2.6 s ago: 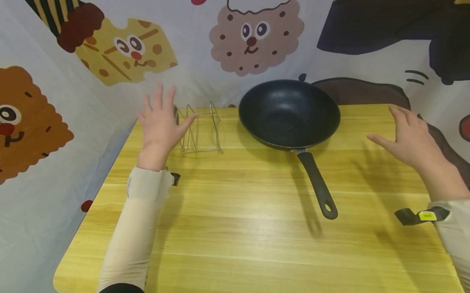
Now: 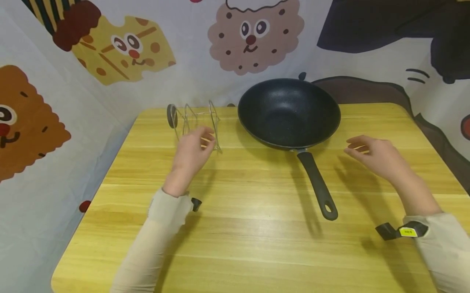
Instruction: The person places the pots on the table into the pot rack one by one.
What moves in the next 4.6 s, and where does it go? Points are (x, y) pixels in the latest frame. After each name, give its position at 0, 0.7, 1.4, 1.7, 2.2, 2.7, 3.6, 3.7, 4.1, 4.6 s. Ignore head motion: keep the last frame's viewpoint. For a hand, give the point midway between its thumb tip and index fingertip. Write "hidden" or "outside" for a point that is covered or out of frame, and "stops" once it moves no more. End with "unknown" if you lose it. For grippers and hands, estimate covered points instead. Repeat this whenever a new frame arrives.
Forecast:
left hand: (216, 136) (230, 144) (248, 151) (254, 153) (263, 156) (275, 160) (300, 171) (302, 172) (308, 176) (315, 181)
right hand: (348, 146) (340, 148) (332, 152) (329, 154) (325, 155) (321, 155) (314, 158) stops

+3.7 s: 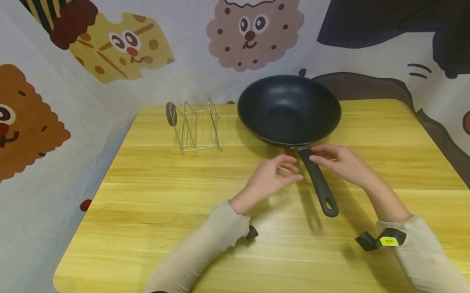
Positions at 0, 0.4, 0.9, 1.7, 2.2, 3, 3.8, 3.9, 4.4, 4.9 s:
black wok with long handle: (291, 116) (291, 116) (291, 116) (291, 116) (291, 116) (292, 107) (287, 68) (277, 65) (228, 65) (182, 68)
left hand: (302, 170) (307, 173) (314, 179) (327, 185) (329, 184) (321, 186) (284, 193) (280, 192) (250, 190) (221, 192)
right hand: (313, 155) (313, 157) (313, 157) (312, 158) (310, 161) (297, 157) (269, 160) (264, 160) (232, 160) (202, 164)

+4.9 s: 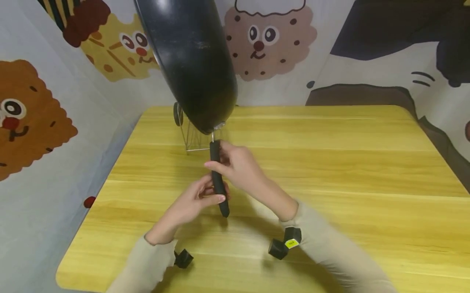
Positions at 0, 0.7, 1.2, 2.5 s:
black wok with long handle: (192, 68) (181, 79) (182, 91) (170, 97)
left hand: (227, 191) (213, 195) (208, 190) (195, 188)
right hand: (210, 163) (197, 170) (195, 169) (189, 165)

